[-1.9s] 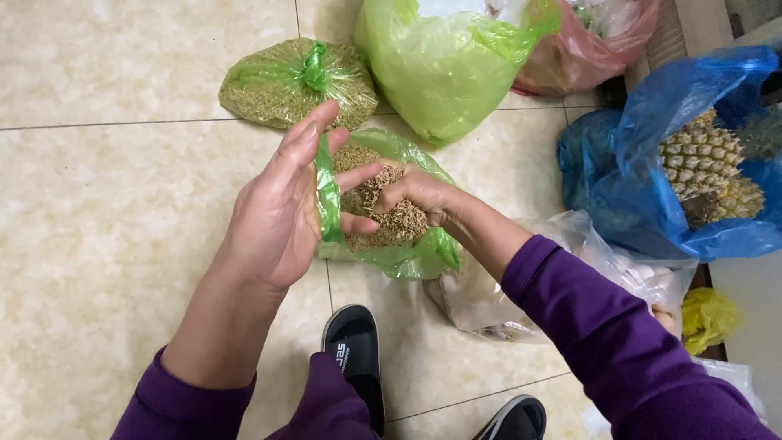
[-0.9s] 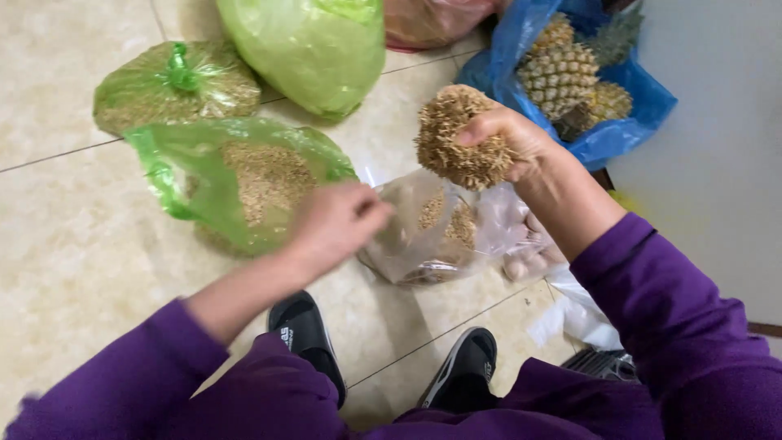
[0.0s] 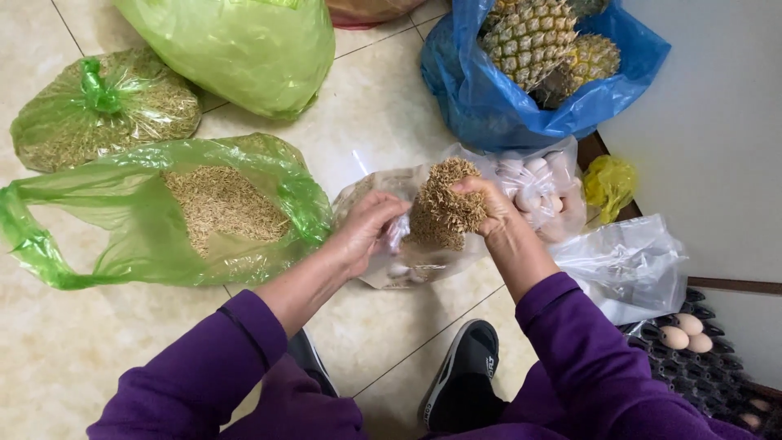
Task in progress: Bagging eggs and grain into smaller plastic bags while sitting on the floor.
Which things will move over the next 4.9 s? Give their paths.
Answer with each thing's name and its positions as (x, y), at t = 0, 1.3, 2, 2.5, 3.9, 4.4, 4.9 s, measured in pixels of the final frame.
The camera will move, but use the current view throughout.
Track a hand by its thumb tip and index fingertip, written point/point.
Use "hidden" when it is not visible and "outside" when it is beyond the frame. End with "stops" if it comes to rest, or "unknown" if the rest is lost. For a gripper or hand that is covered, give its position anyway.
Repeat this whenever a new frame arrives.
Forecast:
clear bag of grain and eggs: (403, 238) (431, 227) (429, 218) (422, 217) (363, 228) (370, 241) (401, 232)
left hand: (407, 201)/(402, 202) (385, 170)/(389, 160) (386, 169)/(387, 166) (387, 200)/(394, 185) (399, 245)/(409, 242) (409, 250)/(421, 242) (408, 249)/(423, 233)
right hand: (456, 185)/(447, 182) (438, 238)/(453, 208) (410, 252)/(416, 233) (462, 180)/(461, 177) (281, 184)/(255, 178) (252, 189)/(219, 154) (252, 195)/(232, 168)

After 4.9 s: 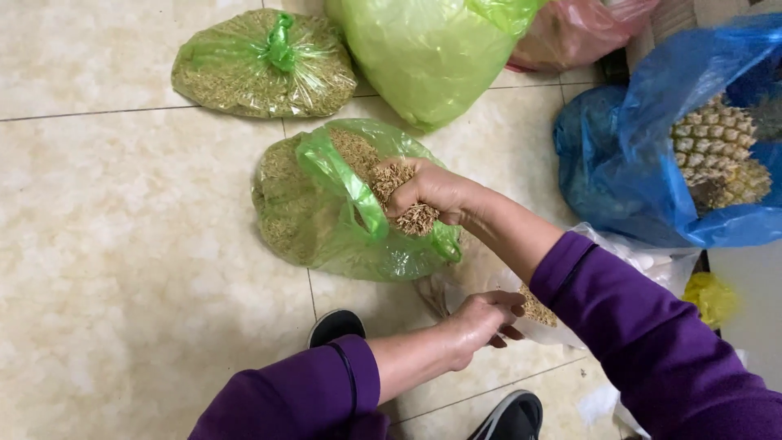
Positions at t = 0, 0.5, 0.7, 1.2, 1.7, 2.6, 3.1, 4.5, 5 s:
clear bag of grain and eggs: (501, 293) (517, 289) (525, 293) (529, 297) (542, 282) (517, 291) (495, 250) (473, 266) (479, 280)
handful of grain husks: (403, 196) (506, 203) (566, 237) (507, 260) hidden hidden hidden hidden hidden
left hand: (510, 317)/(526, 304) (494, 304)/(499, 280) (488, 287)/(486, 245) (515, 265)/(506, 214) (521, 267)/(513, 217) (495, 305)/(500, 269) (487, 314)/(500, 308) (489, 310)/(507, 303) (499, 317)/(520, 311)
right hand: (395, 211)/(374, 172) (494, 222)/(471, 168) (554, 253)/(529, 196) (509, 280)/(507, 243) (486, 272)/(481, 246) (452, 219)/(449, 217) (387, 229)/(353, 182) (361, 188)/(361, 156) (373, 203)/(374, 156)

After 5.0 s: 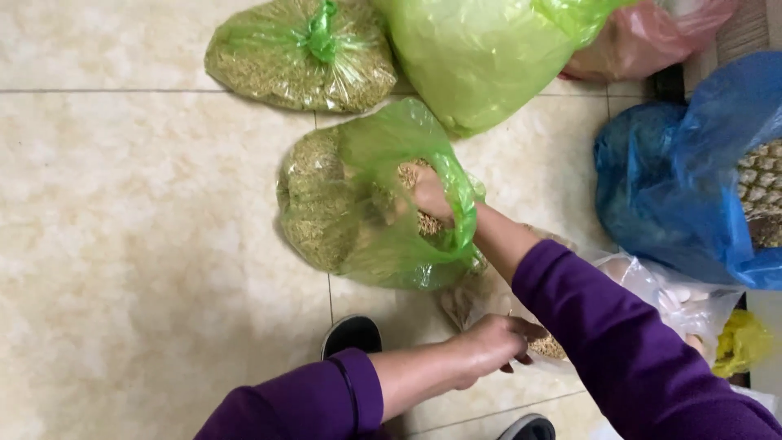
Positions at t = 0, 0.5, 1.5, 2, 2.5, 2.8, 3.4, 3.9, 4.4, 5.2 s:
clear bag of grain and eggs: (501, 299) (517, 310) (507, 293) (495, 290) (499, 280) (498, 284) (504, 286) (503, 284) (500, 292) (503, 294)
handful of grain husks: (418, 198) (405, 193) (592, 302) (533, 277) hidden hidden hidden hidden hidden hidden
left hand: (520, 343)/(542, 338) (519, 349)/(546, 336) (494, 321)/(498, 269) (536, 324)/(539, 262) (533, 332)/(543, 267) (530, 329)/(540, 265) (535, 330)/(545, 266) stops
right hand: (396, 211)/(400, 157) (407, 222)/(409, 147) (577, 344)/(571, 256) (515, 312)/(543, 267) (478, 289)/(483, 268) (490, 324)/(494, 289) (513, 338)/(513, 302) (514, 314)/(524, 313) (517, 314)/(528, 279) (512, 352)/(510, 338)

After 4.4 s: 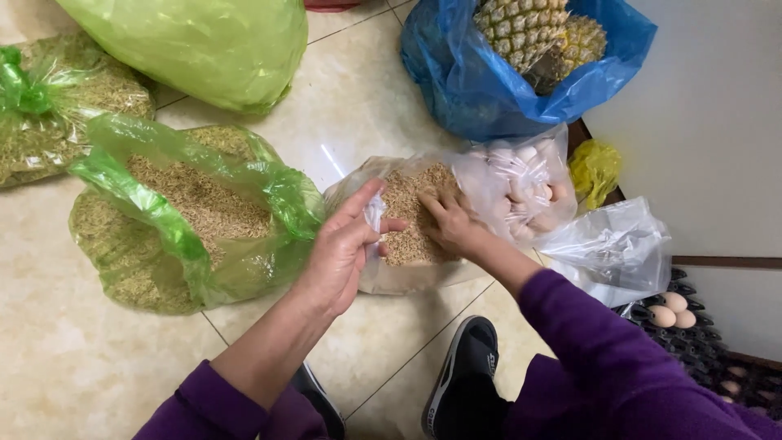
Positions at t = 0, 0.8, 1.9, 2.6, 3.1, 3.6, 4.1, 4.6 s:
clear bag of grain and eggs: (409, 220) (412, 220) (392, 227) (362, 231) stops
empty clear plastic bag: (611, 251) (611, 251) (611, 251) (611, 251) (612, 299) (579, 304) (616, 307) (739, 318)
spare clear plastic bags: hidden hidden hidden hidden (545, 294) (544, 306) (596, 330) (569, 284)
left hand: (379, 231)/(377, 177) (378, 235)/(379, 181) (374, 237)/(377, 195) (529, 314)/(556, 297) (593, 320)/(556, 310) (578, 317)/(561, 310) (615, 314)/(599, 307) (549, 279)/(542, 277)
right hand: (424, 231)/(417, 196) (429, 264)/(423, 254) (423, 236)/(433, 235) (587, 304)/(585, 303) (579, 328)/(578, 334) (621, 320)/(619, 324) (637, 306)/(635, 311) (762, 322)/(761, 309)

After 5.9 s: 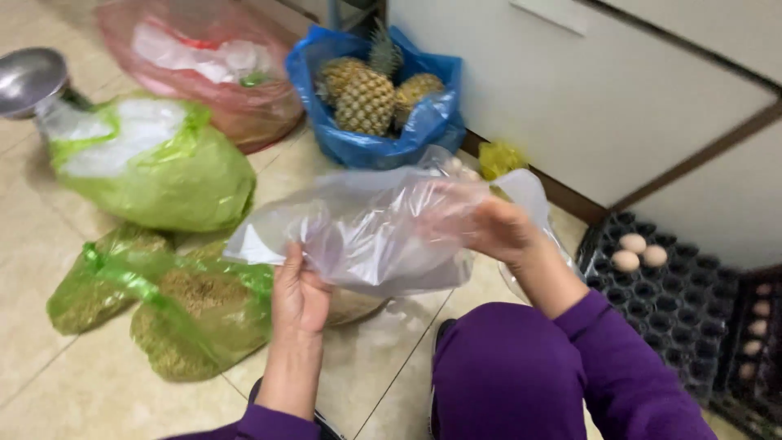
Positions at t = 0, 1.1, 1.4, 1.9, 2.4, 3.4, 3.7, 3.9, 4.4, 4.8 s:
clear bag of grain and eggs: (348, 306) (348, 306) (348, 306) (348, 306) (348, 306) (331, 268) (341, 269) (338, 270) (330, 276) (323, 283)
empty clear plastic bag: (360, 232) (435, 299) (410, 245) (430, 289) (440, 333) (399, 350) (387, 352) (393, 362) (372, 354) (386, 353)
left hand: (294, 246)/(299, 232) (380, 340)/(370, 342) (262, 347)/(260, 355) (360, 343)/(337, 305) (353, 367)/(361, 370) (382, 372)/(390, 366) (366, 361)/(374, 364) (330, 350)/(351, 362) (267, 369)/(283, 367) (297, 369)/(309, 374)
right hand: (505, 207)/(431, 182) (399, 311)/(416, 326) (476, 240)/(490, 244) (431, 265)/(441, 267) (469, 302)/(479, 300) (289, 231)/(310, 207) (312, 240)/(317, 207) (329, 237)/(322, 208) (318, 238)/(306, 223) (304, 244)/(297, 233)

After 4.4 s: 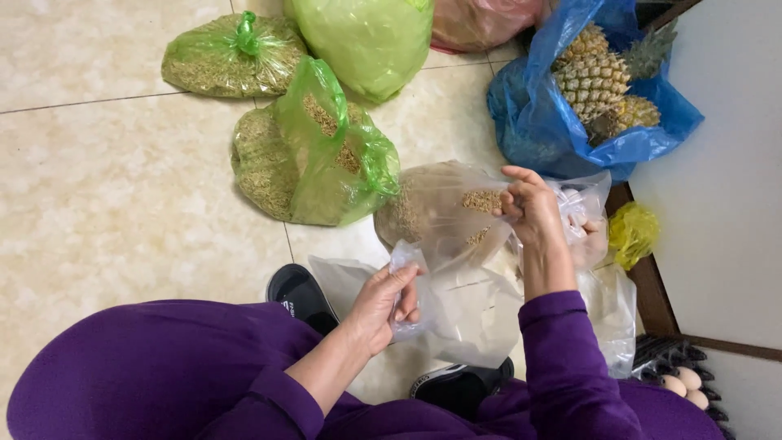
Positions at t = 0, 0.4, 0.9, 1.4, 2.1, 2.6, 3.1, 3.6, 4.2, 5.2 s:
clear bag of grain and eggs: (442, 214) (433, 214) (507, 237) (571, 301) (403, 348) (389, 350) (337, 373) (351, 424) (328, 364) (221, 384)
empty clear plastic bag: (440, 308) (438, 312) (417, 301) (383, 293) (342, 285) (338, 291) (339, 317) (339, 260) (337, 227) (336, 268)
left hand: (412, 264)/(419, 272) (414, 279)/(417, 291) (406, 269)/(414, 280) (420, 275)/(426, 286) (384, 301)/(383, 297) (377, 333)/(385, 320) (372, 413)/(389, 400) (374, 315)/(371, 314) (350, 240)/(353, 244) (352, 357)/(350, 351)
right hand: (511, 188)/(509, 165) (509, 186)/(510, 171) (678, 165)/(668, 155) (751, 268)/(722, 266) (510, 375)/(522, 386) (488, 408)/(488, 404) (483, 351)/(470, 354) (512, 334)/(502, 349) (483, 334)/(482, 345) (525, 253)/(531, 241)

